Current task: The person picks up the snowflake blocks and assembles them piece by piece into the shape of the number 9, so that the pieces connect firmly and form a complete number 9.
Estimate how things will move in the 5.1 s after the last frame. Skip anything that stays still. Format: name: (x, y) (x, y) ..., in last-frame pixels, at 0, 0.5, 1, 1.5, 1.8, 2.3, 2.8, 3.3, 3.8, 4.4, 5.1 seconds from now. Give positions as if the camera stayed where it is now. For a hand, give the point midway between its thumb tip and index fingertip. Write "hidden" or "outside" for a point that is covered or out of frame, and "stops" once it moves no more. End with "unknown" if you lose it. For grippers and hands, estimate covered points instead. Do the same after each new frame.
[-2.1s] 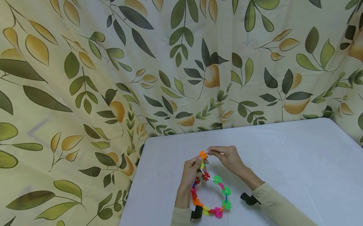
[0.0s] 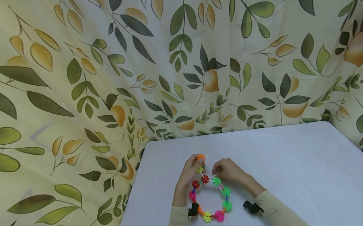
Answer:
white snowflake block: (214, 176) (213, 157) (212, 156) (212, 155) (211, 156) (209, 158) (208, 159) (204, 159) stops
dark green snowflake block: (203, 167) (203, 167) (203, 167) (203, 167) (203, 167) (203, 167) (203, 167) (203, 167) (203, 168) (207, 163) (209, 159)
right hand: (221, 175) (221, 157) (220, 154) (221, 153) (220, 154) (218, 155) (218, 154) (211, 167) (212, 167) (215, 162) (218, 159)

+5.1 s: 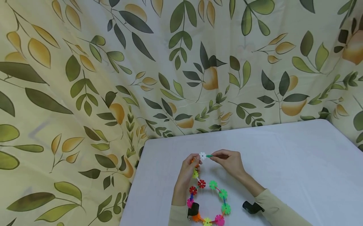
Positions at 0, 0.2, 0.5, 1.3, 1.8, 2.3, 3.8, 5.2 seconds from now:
multicolored snowflake block assembly: (206, 197) (207, 197) (207, 198) (208, 199) (209, 200) (210, 198) (207, 180) (208, 155)
white snowflake block: (202, 156) (203, 156) (204, 157) (206, 159) (208, 161) (212, 161) (228, 152) (238, 161)
dark green snowflake block: (209, 156) (209, 156) (209, 157) (211, 156) hidden hidden hidden (237, 167)
left hand: (207, 156) (208, 157) (209, 157) (210, 158) (211, 162) (205, 174) (199, 172) (195, 154)
right hand: (218, 157) (217, 157) (218, 157) (216, 155) (216, 159) (220, 158) (235, 150) (243, 155)

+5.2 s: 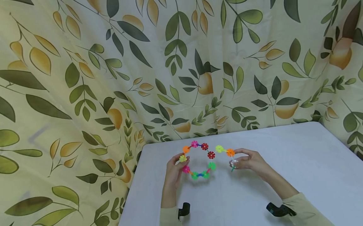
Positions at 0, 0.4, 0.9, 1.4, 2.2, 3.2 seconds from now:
multicolored snowflake block assembly: (204, 158) (208, 156) (211, 156) (213, 156) (219, 157) (221, 158)
white snowflake block: (233, 163) (235, 171) (238, 180) (237, 183) (227, 188) (224, 184)
dark green snowflake block: (233, 169) (233, 176) (233, 183) (231, 186) (221, 188) (218, 184)
left hand: (191, 157) (192, 150) (194, 146) (200, 143) (208, 139) (215, 141)
right hand: (239, 157) (240, 166) (241, 164) (243, 168) (241, 172) (240, 170)

